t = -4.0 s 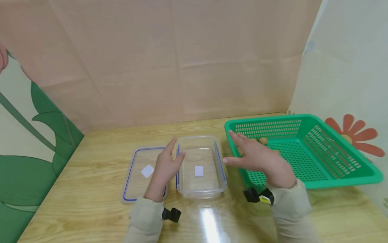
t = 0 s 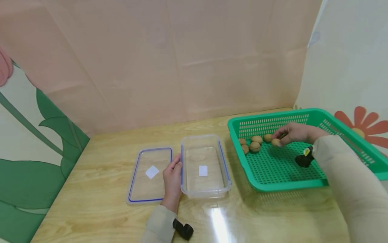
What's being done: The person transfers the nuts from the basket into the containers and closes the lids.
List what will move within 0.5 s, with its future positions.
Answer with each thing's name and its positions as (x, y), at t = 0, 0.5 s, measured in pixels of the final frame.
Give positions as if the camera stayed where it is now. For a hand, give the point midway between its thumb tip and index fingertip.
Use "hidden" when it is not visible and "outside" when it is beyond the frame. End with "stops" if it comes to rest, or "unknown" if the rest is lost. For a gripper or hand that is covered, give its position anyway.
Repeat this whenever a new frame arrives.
brown walnut: (276, 142) (266, 129)
right hand: (282, 142) (271, 128)

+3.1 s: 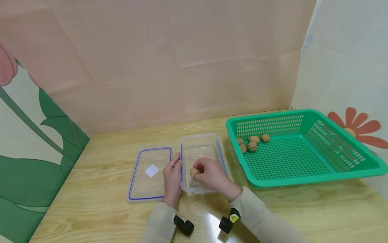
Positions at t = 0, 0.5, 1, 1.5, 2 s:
brown walnut: (195, 173) (197, 180) stops
right hand: (201, 174) (205, 181) (203, 179) (213, 158) (241, 136)

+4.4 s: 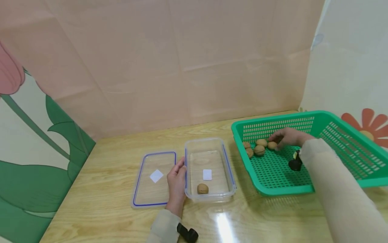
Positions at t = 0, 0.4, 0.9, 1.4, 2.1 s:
brown walnut: (273, 145) (272, 146) (274, 147) (272, 136) (260, 127)
right hand: (278, 145) (277, 146) (279, 146) (278, 136) (267, 127)

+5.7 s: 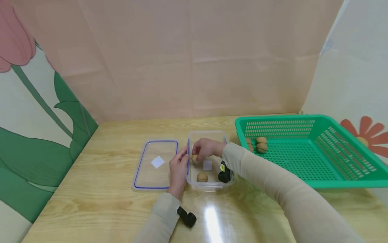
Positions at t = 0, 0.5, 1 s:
right hand: (203, 160) (204, 159) (205, 145)

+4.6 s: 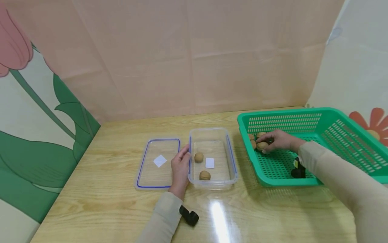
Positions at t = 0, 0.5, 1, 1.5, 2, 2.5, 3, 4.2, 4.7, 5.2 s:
brown walnut: (262, 146) (262, 143) (264, 133) (258, 124) (246, 121) (234, 121) (221, 125) (199, 135) (197, 140) (198, 147)
right hand: (267, 147) (267, 144) (269, 133) (263, 123) (251, 120) (238, 120) (226, 124) (204, 134) (202, 140) (203, 148)

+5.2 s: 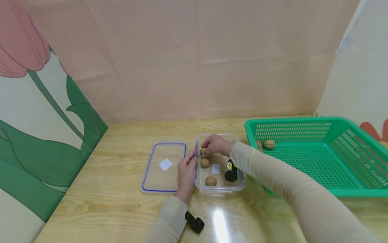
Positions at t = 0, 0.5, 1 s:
right hand: (210, 152) (210, 151) (213, 138)

